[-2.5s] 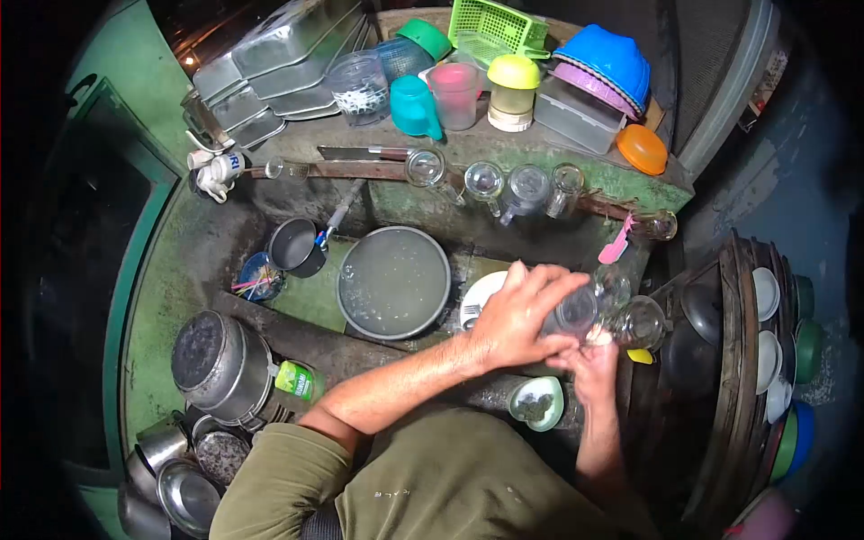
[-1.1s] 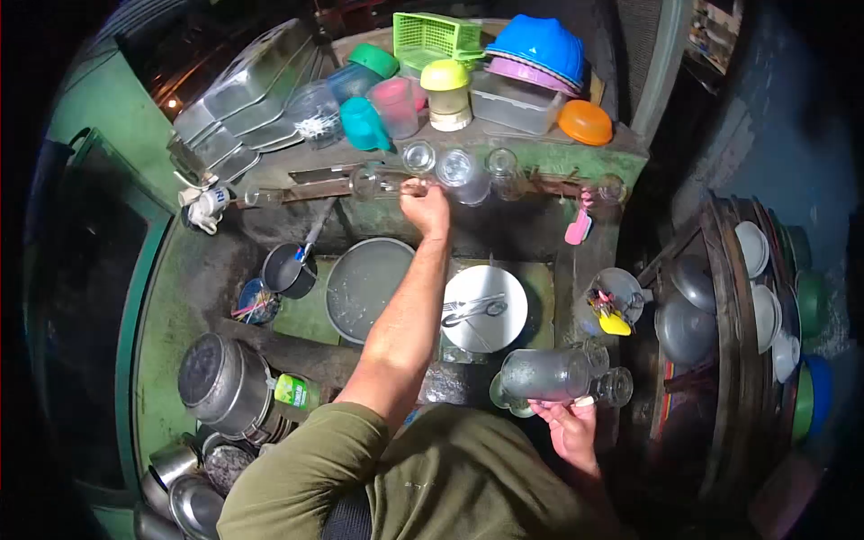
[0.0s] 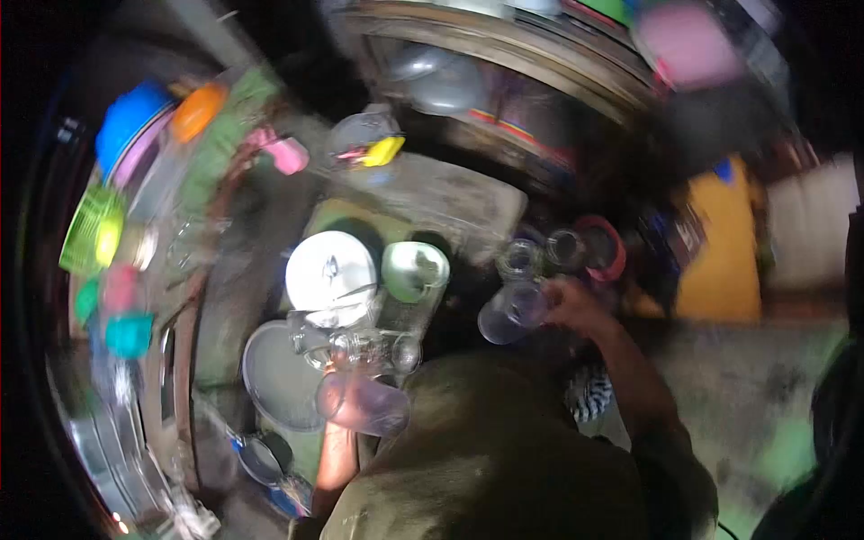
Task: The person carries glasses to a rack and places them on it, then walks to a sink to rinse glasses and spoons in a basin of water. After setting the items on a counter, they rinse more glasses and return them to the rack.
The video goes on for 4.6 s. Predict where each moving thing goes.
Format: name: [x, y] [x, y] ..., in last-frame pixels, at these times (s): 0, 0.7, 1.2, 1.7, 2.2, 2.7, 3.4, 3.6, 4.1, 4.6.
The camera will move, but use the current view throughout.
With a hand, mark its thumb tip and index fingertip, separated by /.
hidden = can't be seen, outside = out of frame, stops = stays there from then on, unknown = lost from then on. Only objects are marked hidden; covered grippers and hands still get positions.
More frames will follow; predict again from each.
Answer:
translucent plastic mug: [513, 312] [654, 382] [764, 264] [795, 261] [786, 290] [786, 316] [803, 360] [797, 378] [770, 424] [769, 474]
clear glass mug: [521, 259] [676, 376] hidden hidden hidden hidden [802, 375] [795, 391] [766, 440] [763, 488]
clear glass mug: [564, 252] [686, 393] [778, 294] [792, 286] [791, 312] [787, 336] [799, 377] [792, 390] [762, 439] [759, 489]
large translucent plastic mug: [363, 404] [567, 309] [666, 266] [702, 212] [730, 190] [764, 199] [769, 259] [793, 306] [773, 383] hidden
clear glass mug: [319, 340] [609, 272] [704, 245] [728, 180] [753, 183] [792, 210] [798, 262] [815, 309] [790, 391] hidden
clear glass mug: [382, 352] [590, 308] [675, 263] [707, 208] [731, 205] [765, 215] [773, 270] [794, 314] [771, 394] hidden
left hand: [358, 360]/[363, 347] [574, 293]/[578, 299] [671, 254]/[670, 255] [706, 198]/[703, 202] [733, 188]/[730, 191] [771, 201]/[768, 204] [778, 259]/[776, 260] [796, 311]/[794, 311] [775, 383]/[772, 388] unknown
right hand: [540, 316]/[544, 299] [666, 398]/[664, 392] [769, 282]/[767, 278] [798, 264]/[795, 263] [788, 298]/[786, 298] [785, 321]/[783, 323] [800, 359]/[798, 362] [793, 375]/[792, 376] [768, 423]/[766, 424] [764, 475]/[763, 477]

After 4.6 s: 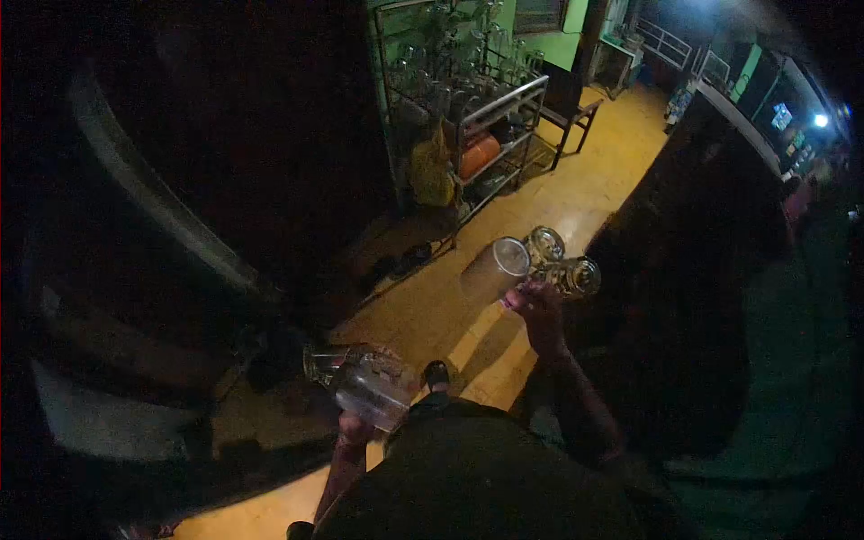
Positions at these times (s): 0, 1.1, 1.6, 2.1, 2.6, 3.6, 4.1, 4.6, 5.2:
translucent plastic mug: [495, 269] [449, 73] [445, 96] stops
clear glass mug: [541, 248] [467, 62] [473, 69] [441, 41] stops
clear glass mug: [574, 278] [487, 63] [490, 63] [461, 40] [464, 41] [494, 40] [489, 42] [495, 24] [495, 24]
clear glass mug: hidden hidden hidden hidden hidden hidden hidden [467, 78] [467, 96]
right hand: [524, 295]/[526, 288] [468, 76]/[463, 78] [472, 78]/[466, 86] [445, 42]/[435, 50] [457, 48]/[449, 54] [489, 46]/[486, 51] [494, 49]/[490, 51] [520, 62]/[495, 56] [514, 58]/[488, 57]

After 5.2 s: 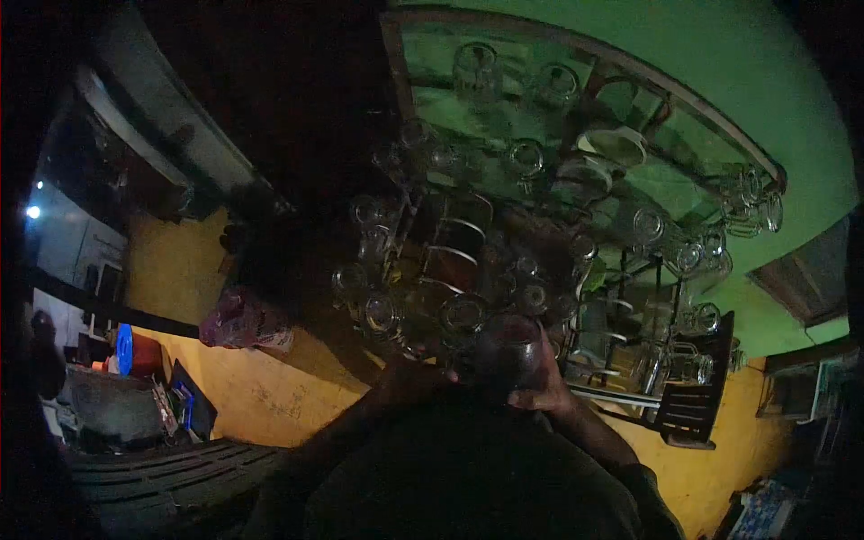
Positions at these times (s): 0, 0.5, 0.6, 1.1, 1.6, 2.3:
large translucent plastic mug: [508, 358] [647, 137] [615, 78] [549, 95] stops
clear glass mug: [382, 317] [354, 327] [356, 323] [405, 289] [497, 216] [517, 229]
clear glass mug: [460, 317] [441, 325] [443, 325] [490, 294] [589, 239] [563, 200]
left hand: [435, 361]/[445, 360] [432, 368]/[425, 363] [434, 368]/[426, 362] [468, 345]/[465, 318] [514, 247]/[513, 263] [517, 242]/[514, 235]
right hand: [507, 395]/[520, 309] [621, 175]/[665, 124] [598, 118]/[651, 56] [567, 225]/[595, 157] [567, 259]/[588, 211] [542, 240]/[551, 215]

